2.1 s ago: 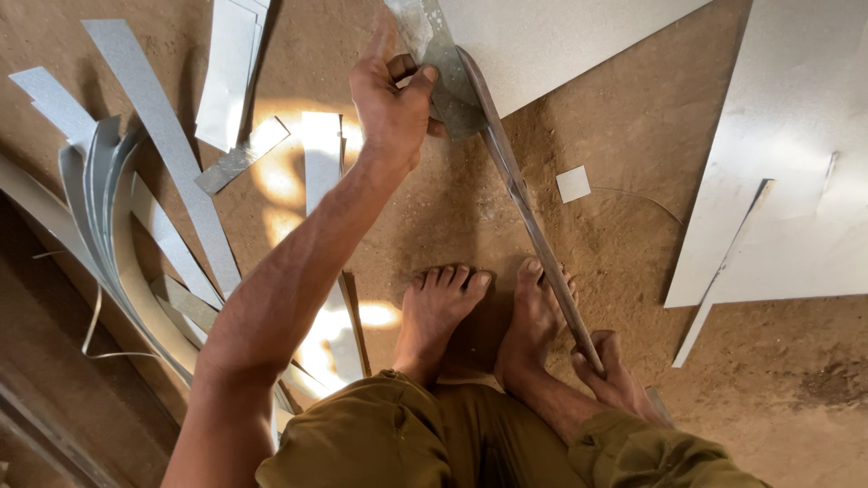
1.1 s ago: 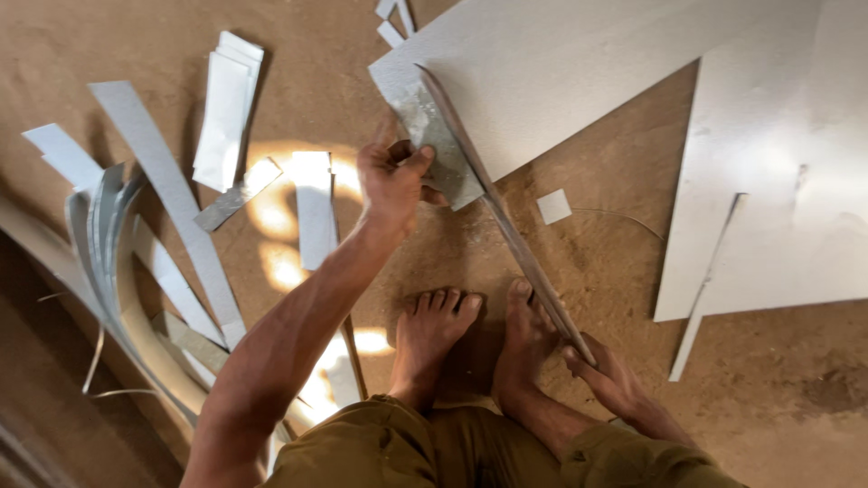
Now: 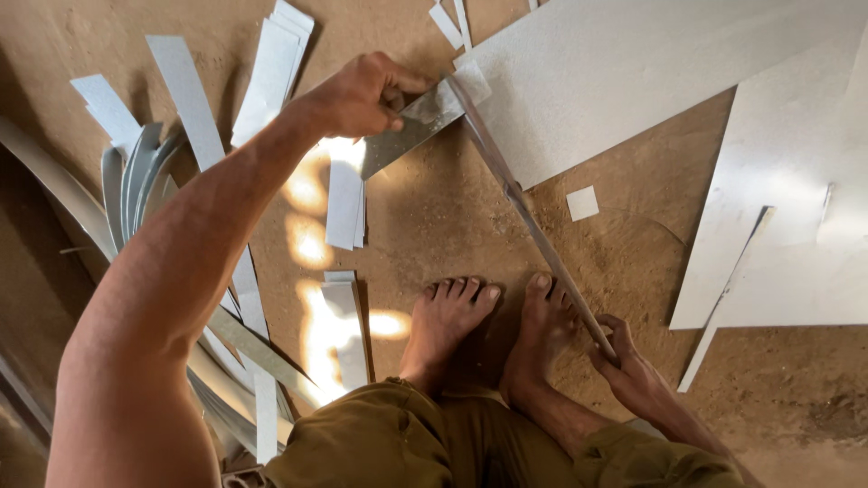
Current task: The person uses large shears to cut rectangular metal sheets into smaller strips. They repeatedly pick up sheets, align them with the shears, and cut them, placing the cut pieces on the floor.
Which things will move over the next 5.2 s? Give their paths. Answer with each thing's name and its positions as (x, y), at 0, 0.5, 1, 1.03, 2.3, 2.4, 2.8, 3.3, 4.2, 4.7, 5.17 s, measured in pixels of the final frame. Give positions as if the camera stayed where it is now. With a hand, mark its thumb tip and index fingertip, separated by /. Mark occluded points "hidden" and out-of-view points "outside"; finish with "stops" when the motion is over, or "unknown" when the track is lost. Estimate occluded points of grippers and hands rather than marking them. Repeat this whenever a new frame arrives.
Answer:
large metal shears: (514, 194) (489, 214) (538, 290) (538, 290) (538, 290) (538, 290) (538, 290) (493, 216) (514, 215) (508, 211) (498, 203)
long wide silver metal sheet: (631, 75) (631, 75) (599, 98) (597, 99) (600, 114) (596, 113) (603, 113) (580, 83) (562, 76) (563, 75) (578, 82)
small dull gray metal template strip: (411, 127) (355, 180) (348, 178) (347, 178) (449, 200) (449, 200) (448, 204) (474, 110) (450, 109) (455, 134) (449, 142)
left hand: (392, 122)/(422, 86) (348, 172)/(346, 143) (355, 193)/(321, 162) (352, 193)/(319, 164) (439, 207)/(398, 168) (438, 204)/(401, 168) (440, 210)/(409, 163) (456, 112)/(411, 51) (437, 114)/(392, 60) (442, 128)/(402, 83) (441, 149)/(404, 105)
right hand: (592, 347)/(602, 328) (564, 348)/(591, 352) unknown

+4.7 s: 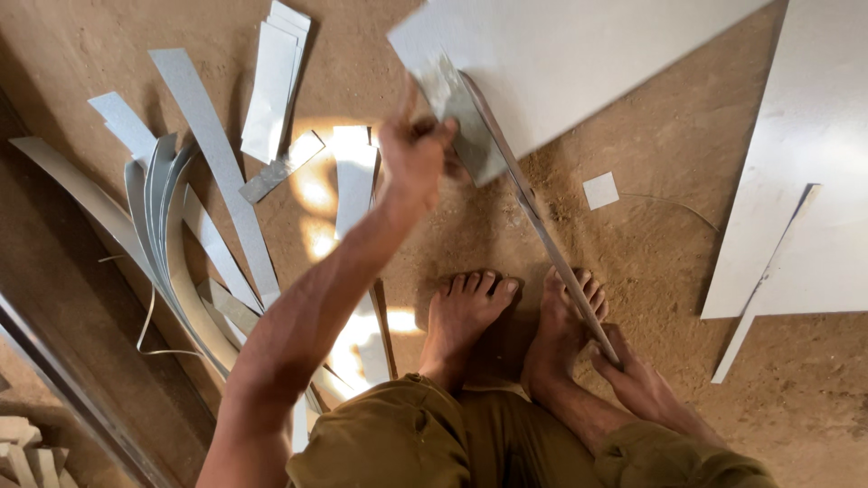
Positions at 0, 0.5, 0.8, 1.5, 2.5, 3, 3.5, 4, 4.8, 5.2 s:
large metal shears: (526, 199) (514, 193) (506, 190) (514, 196) (565, 295) (565, 295) (565, 295) (565, 295) (529, 217) (520, 205)
long wide silver metal sheet: (576, 54) (593, 61) (612, 72) (612, 72) (617, 87) (617, 95) (617, 100) (606, 97) (531, 60) (543, 61)
small dull gray metal template strip: (464, 125) (458, 134) (444, 144) (395, 158) (363, 204) (469, 217) (462, 215) (456, 220) (429, 100) (432, 106)
left hand: (450, 120)/(406, 75) (450, 142)/(410, 98) (433, 140)/(400, 106) (381, 156)/(405, 105) (357, 206)/(351, 191) (459, 215)/(423, 173) (451, 225)/(424, 182) (443, 222)/(410, 177) (410, 93)/(394, 67) (421, 115)/(377, 67)
right hand: (592, 350)/(598, 331) (583, 333)/(588, 334) (581, 325)/(594, 338) (608, 322)/(615, 328) (492, 73)/(498, 33) (505, 276)/(470, 201) (507, 256)/(471, 230) (512, 276)/(498, 229) (614, 377)/(611, 362) (610, 383)/(604, 362)

